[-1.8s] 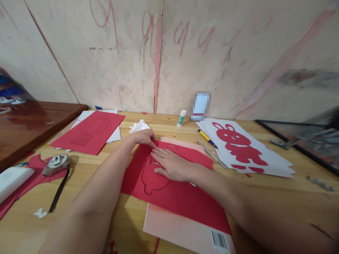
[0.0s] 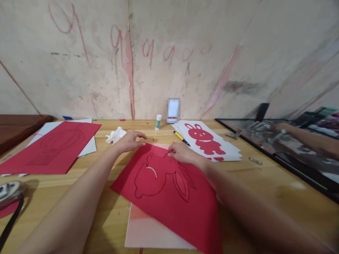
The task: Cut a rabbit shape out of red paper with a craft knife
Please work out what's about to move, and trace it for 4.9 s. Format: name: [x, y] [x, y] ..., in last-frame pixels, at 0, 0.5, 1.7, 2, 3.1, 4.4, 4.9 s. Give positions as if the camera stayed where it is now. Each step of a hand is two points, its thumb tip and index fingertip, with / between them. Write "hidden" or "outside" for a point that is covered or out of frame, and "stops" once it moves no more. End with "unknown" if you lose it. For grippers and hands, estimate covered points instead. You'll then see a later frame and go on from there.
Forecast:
left hand: [145, 143]/[146, 139] [155, 151]/[158, 152] [151, 167]/[159, 159] stops
right hand: [169, 154]/[170, 156] [173, 153]/[173, 151] [161, 149]/[160, 150] [165, 152]/[161, 153] stops

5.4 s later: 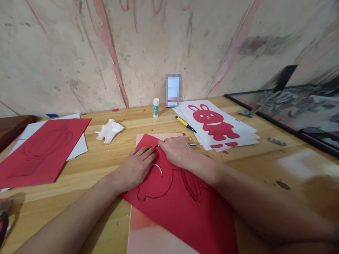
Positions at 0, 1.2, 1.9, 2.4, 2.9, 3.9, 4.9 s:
silver craft knife: [177, 145] [173, 152] [176, 160] [175, 162] [176, 162] [178, 164] [188, 135]
right hand: [164, 147]/[162, 147] [162, 148]/[161, 148] [162, 151]/[159, 149] [161, 152]/[158, 151] [162, 152]/[159, 152] [163, 152]/[160, 153] [180, 132]/[181, 130]

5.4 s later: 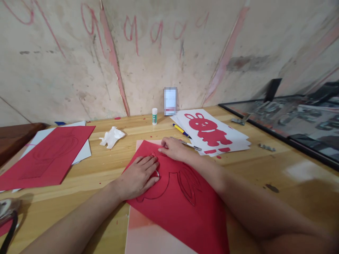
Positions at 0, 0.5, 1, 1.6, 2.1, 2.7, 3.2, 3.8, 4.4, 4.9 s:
left hand: [158, 179]/[161, 165] [158, 178]/[161, 164] [158, 178]/[159, 160] [143, 153]/[137, 141] [150, 148]/[144, 148] [147, 149]/[143, 148] [146, 149]/[142, 151] [145, 149]/[141, 152] [146, 150]/[144, 151] [145, 150]/[145, 151]
right hand: [159, 149]/[162, 147] [158, 147]/[162, 150] [158, 147]/[160, 150] [157, 148]/[154, 146] [159, 144]/[159, 142] [148, 171]/[151, 160] [147, 171]/[151, 161] [148, 171]/[150, 161] [149, 171]/[148, 159] [149, 171]/[148, 159]

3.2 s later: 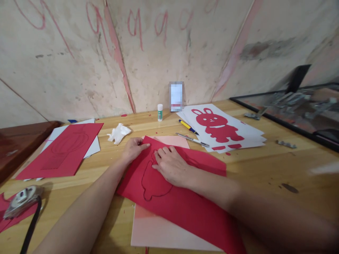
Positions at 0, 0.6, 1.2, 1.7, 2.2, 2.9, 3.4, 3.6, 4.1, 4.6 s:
red paper sheet with rabbit outline: [175, 181] [175, 180] [175, 178] [174, 177] [174, 177] [175, 178] [175, 178] [174, 177] [173, 170] [163, 145]
left hand: [151, 145]/[147, 147] [150, 145]/[147, 148] [151, 146]/[150, 147] [151, 146]/[150, 147] [152, 145]/[150, 145] [153, 145]/[150, 146] [152, 146]/[150, 146] [153, 145]/[151, 145] [149, 140]/[148, 138] [137, 131]/[135, 132]
right hand: [153, 166]/[156, 157] [153, 166]/[156, 157] [154, 166]/[154, 154] [154, 166]/[154, 155] [154, 166]/[153, 154] [154, 166]/[155, 154] [154, 165]/[155, 154] [154, 165]/[155, 153] [171, 145]/[170, 137] [184, 126]/[191, 116]

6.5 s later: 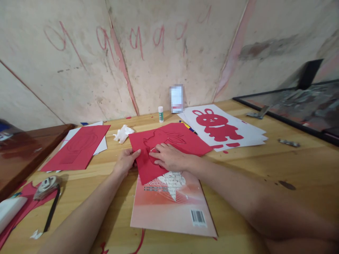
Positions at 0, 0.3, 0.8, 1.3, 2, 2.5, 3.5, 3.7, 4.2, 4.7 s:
left hand: [144, 150]/[142, 155] [144, 148]/[143, 153] [144, 148]/[144, 152] [143, 151]/[141, 155] [142, 149]/[140, 152] [141, 148]/[139, 151] [143, 147]/[141, 150] [145, 148]/[142, 150] [143, 147]/[142, 149] [150, 165]/[144, 170]
right hand: [154, 161]/[150, 156] [152, 161]/[148, 154] [153, 161]/[148, 154] [159, 146]/[153, 145] [153, 156]/[150, 150] [153, 157]/[150, 151] [150, 157]/[148, 147] [150, 157]/[148, 148] [151, 157]/[148, 147] [154, 161]/[152, 149]

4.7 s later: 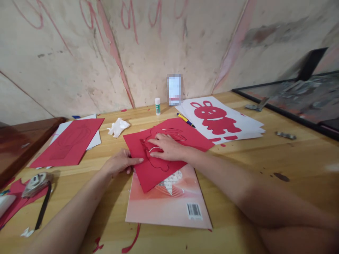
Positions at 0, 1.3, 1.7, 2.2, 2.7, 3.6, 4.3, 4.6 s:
red paper sheet with rabbit outline: [164, 147] [165, 147] [166, 146] [162, 150] [162, 147] [165, 148] [164, 147] [161, 156]
left hand: [145, 160]/[139, 165] [146, 160]/[139, 169] [145, 161]/[139, 169] [144, 152]/[141, 162] [140, 183]/[149, 169] [167, 190]/[171, 162] [163, 181]/[170, 158] [163, 176]/[157, 151]
right hand: [150, 155]/[147, 143] [150, 153]/[148, 142] [150, 150]/[148, 142] [153, 162]/[152, 149] [177, 166]/[174, 168] [177, 174]/[177, 174] [177, 177]/[177, 178] [176, 180]/[171, 177]

